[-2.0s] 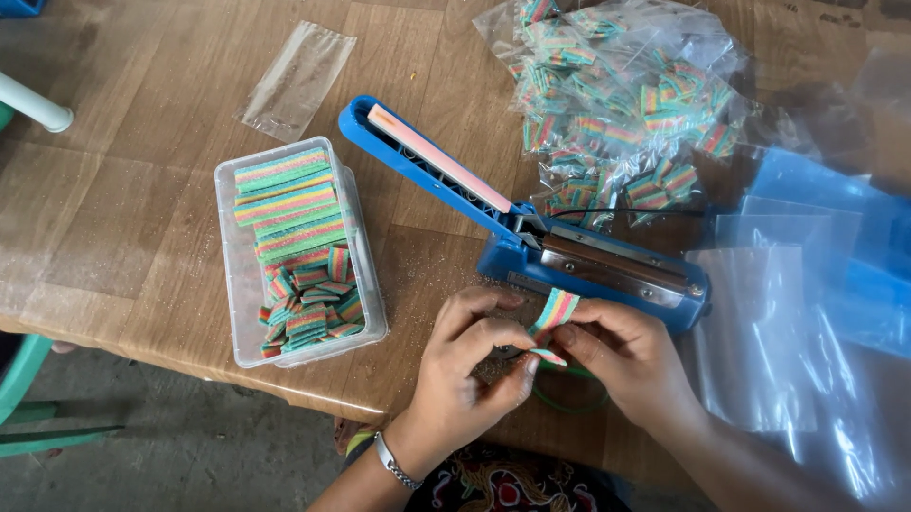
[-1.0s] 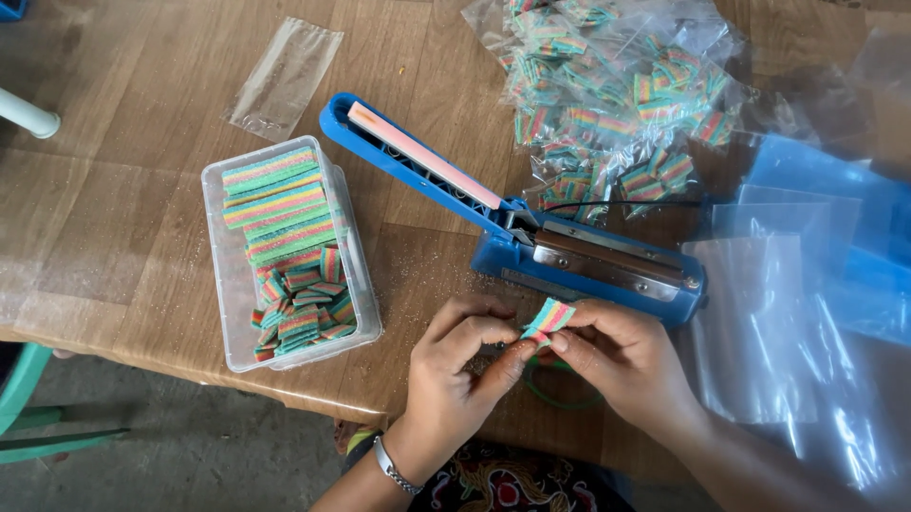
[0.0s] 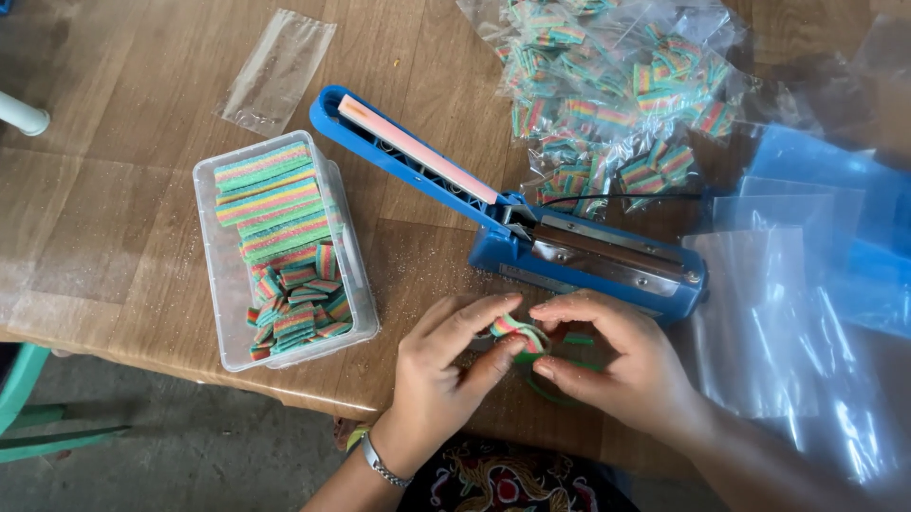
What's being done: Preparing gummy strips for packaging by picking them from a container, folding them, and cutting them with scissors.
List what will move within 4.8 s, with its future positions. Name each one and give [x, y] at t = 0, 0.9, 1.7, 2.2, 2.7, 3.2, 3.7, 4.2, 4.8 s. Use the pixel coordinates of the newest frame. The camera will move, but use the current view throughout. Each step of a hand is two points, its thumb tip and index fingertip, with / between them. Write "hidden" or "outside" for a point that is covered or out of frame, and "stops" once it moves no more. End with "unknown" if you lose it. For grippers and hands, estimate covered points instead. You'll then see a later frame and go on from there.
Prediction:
rainbow gummy strip: [518, 331] [540, 333] [533, 340] [533, 347] [531, 348] [530, 360] [532, 360] [531, 358] [494, 331]
left hand: [522, 342]/[515, 301] [537, 356]/[529, 329] [533, 356]/[515, 337] [533, 363]/[512, 344] [533, 368]/[521, 321] [527, 373]/[529, 345] [526, 370]/[526, 345] [524, 370]/[523, 345] [489, 348]/[485, 322]
right hand: [537, 365]/[535, 315] [554, 348]/[560, 311] [545, 356]/[530, 311] [546, 356]/[528, 322] [549, 354]/[533, 332] [539, 377]/[540, 351] [542, 371]/[542, 352] [541, 373]/[541, 351] [543, 373]/[540, 323]

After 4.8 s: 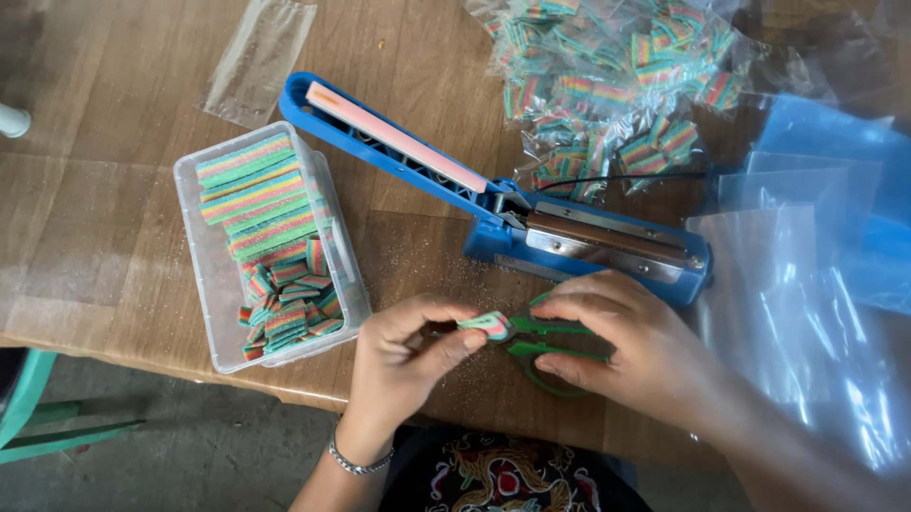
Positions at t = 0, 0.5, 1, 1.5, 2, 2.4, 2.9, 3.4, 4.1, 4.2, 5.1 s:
green-handled scissors: [524, 334] [517, 332] [543, 351] [537, 377] [515, 371] [520, 370] [569, 315] [589, 306] [620, 369] [622, 384] [564, 406]
rainbow gummy strip: [487, 324] [441, 301] [388, 278] [428, 277] [429, 289] [439, 297] [460, 327] [531, 351] [433, 351] [414, 357] [440, 388]
left hand: [482, 342]/[477, 316] [432, 316]/[435, 298] [381, 296]/[393, 287] [418, 294]/[430, 282] [422, 309]/[418, 289] [436, 313]/[429, 296] [465, 343]/[455, 324] [533, 373]/[521, 330] [442, 361]/[441, 340] [420, 369]/[420, 346] [431, 391]/[444, 384]
right hand: [539, 365]/[535, 313] [568, 361]/[559, 316] [631, 402]/[549, 370] [645, 411]/[545, 408] [590, 399]/[535, 401] [571, 389]/[545, 407] [566, 408]/[555, 353] [548, 365]/[541, 348] [634, 408]/[632, 404] [676, 441]/[642, 415] [607, 455]/[605, 420]

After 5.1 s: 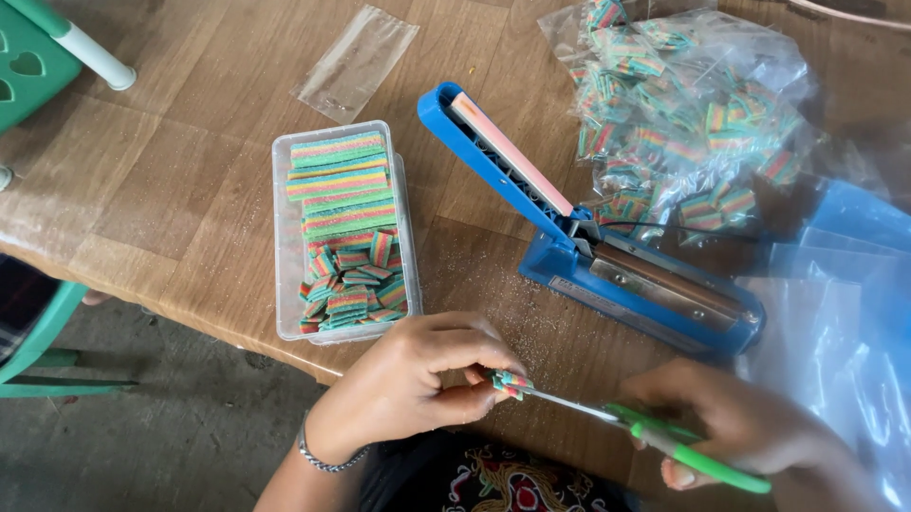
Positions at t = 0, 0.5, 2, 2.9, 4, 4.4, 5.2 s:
green-handled scissors: [626, 421] [608, 395] [568, 376] [569, 376] [606, 355] stops
rainbow gummy strip: [512, 383] [494, 355] hidden hidden hidden hidden hidden
rainbow gummy strip: hidden hidden hidden hidden [589, 370] [591, 366] [593, 345]
left hand: [501, 385]/[519, 379] [498, 369]/[495, 361] [331, 209]/[324, 227] [339, 233]/[345, 246] [580, 373]/[590, 363] [582, 404]/[593, 397] [583, 371]/[561, 364]
right hand: [655, 478]/[643, 450] [616, 426]/[632, 438] [601, 405]/[607, 375] [600, 403]/[607, 371] [604, 350]/[572, 354] [600, 361]/[595, 364] [591, 378]/[579, 360]

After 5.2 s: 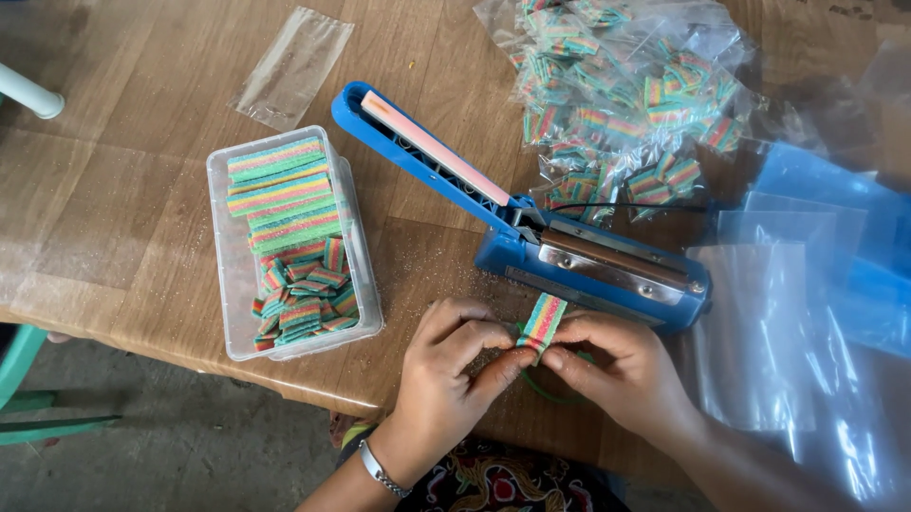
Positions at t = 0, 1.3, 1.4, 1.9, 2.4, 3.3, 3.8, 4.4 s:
rainbow gummy strip: [541, 324] [535, 350] [535, 349] [534, 358] stops
left hand: [531, 351]/[509, 346] [532, 364]/[523, 341] [532, 366]/[524, 342] [526, 373]/[524, 347] [527, 372]/[520, 349] [525, 373]/[529, 347] [520, 371]/[526, 342] [517, 364]/[532, 338]
right hand: [543, 357]/[531, 341] [542, 370]/[542, 339] [546, 365]/[540, 340] [545, 365]/[536, 342] [549, 368]/[540, 344] [542, 378]/[548, 353] [544, 378]/[548, 349] [542, 385]/[554, 355]

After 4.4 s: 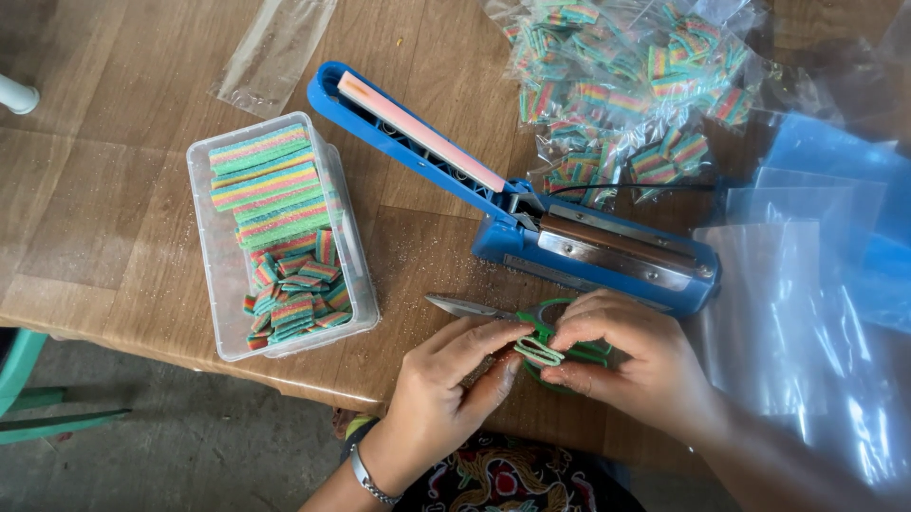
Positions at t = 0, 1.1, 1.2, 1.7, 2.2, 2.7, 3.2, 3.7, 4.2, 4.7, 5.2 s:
green-handled scissors: [520, 320] [520, 320] [520, 320] [520, 320] [520, 320] [511, 327] [532, 307] [532, 412] [522, 410] [531, 390] [562, 333]
rainbow gummy strip: [539, 351] [533, 341] [534, 344] [537, 346] [532, 343] [460, 318] [427, 297] [429, 278] [432, 287] [456, 308] [462, 316]
left hand: [515, 356]/[529, 330] [522, 354]/[520, 330] [523, 355]/[516, 335] [526, 360]/[524, 341] [523, 357]/[518, 337] [440, 328]/[457, 321] [408, 314]/[424, 304] [414, 297]/[424, 287] [414, 306]/[427, 293] [443, 323]/[446, 310] [452, 340]/[446, 323]
right hand: [542, 376]/[553, 346] [545, 366]/[534, 322] [546, 369]/[539, 334] [552, 356]/[540, 334] [546, 367]/[540, 324] [553, 371]/[563, 326] [579, 339]/[565, 340] [625, 431]/[559, 455] [611, 437]/[557, 440] [603, 409]/[575, 430] [606, 401]/[567, 375]

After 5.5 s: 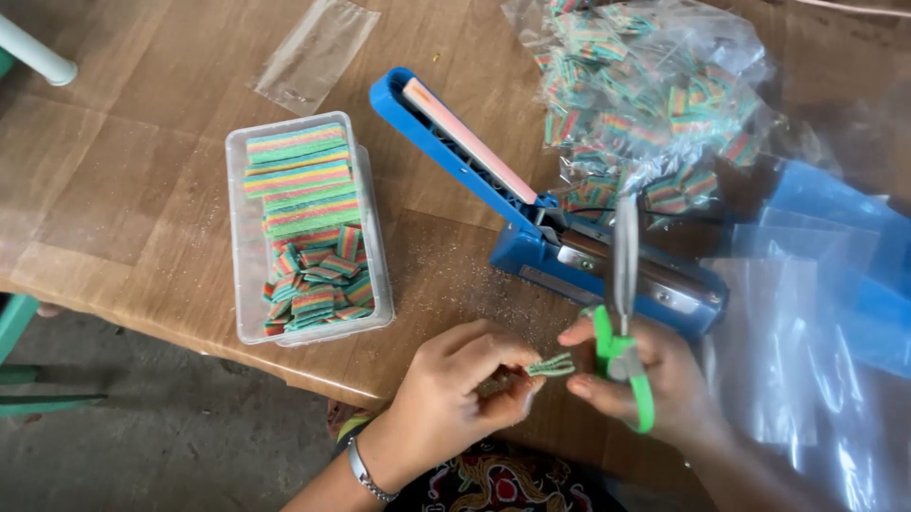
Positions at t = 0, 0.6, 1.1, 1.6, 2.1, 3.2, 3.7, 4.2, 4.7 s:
green-handled scissors: [623, 324] [657, 303] [675, 371] [631, 400] [608, 411] [575, 366] [555, 358] [551, 358] [513, 338]
rainbow gummy strip: [549, 367] [570, 352] [483, 330] [477, 325] [490, 365] hidden hidden hidden hidden
left hand: [536, 374]/[531, 361] [578, 379]/[574, 339] [485, 347]/[487, 326] [475, 343]/[476, 325] [480, 368]/[483, 363] [203, 285]/[224, 285] [299, 238]/[305, 238] [304, 231]/[308, 240] [415, 259]/[419, 246]
right hand: [570, 389]/[568, 346] [591, 363]/[591, 337] [726, 435]/[633, 402] [645, 449]/[650, 451] [657, 473]/[629, 448] [590, 425]/[597, 394] [583, 389]/[585, 362] [580, 390]/[588, 356] [556, 363]/[552, 330]

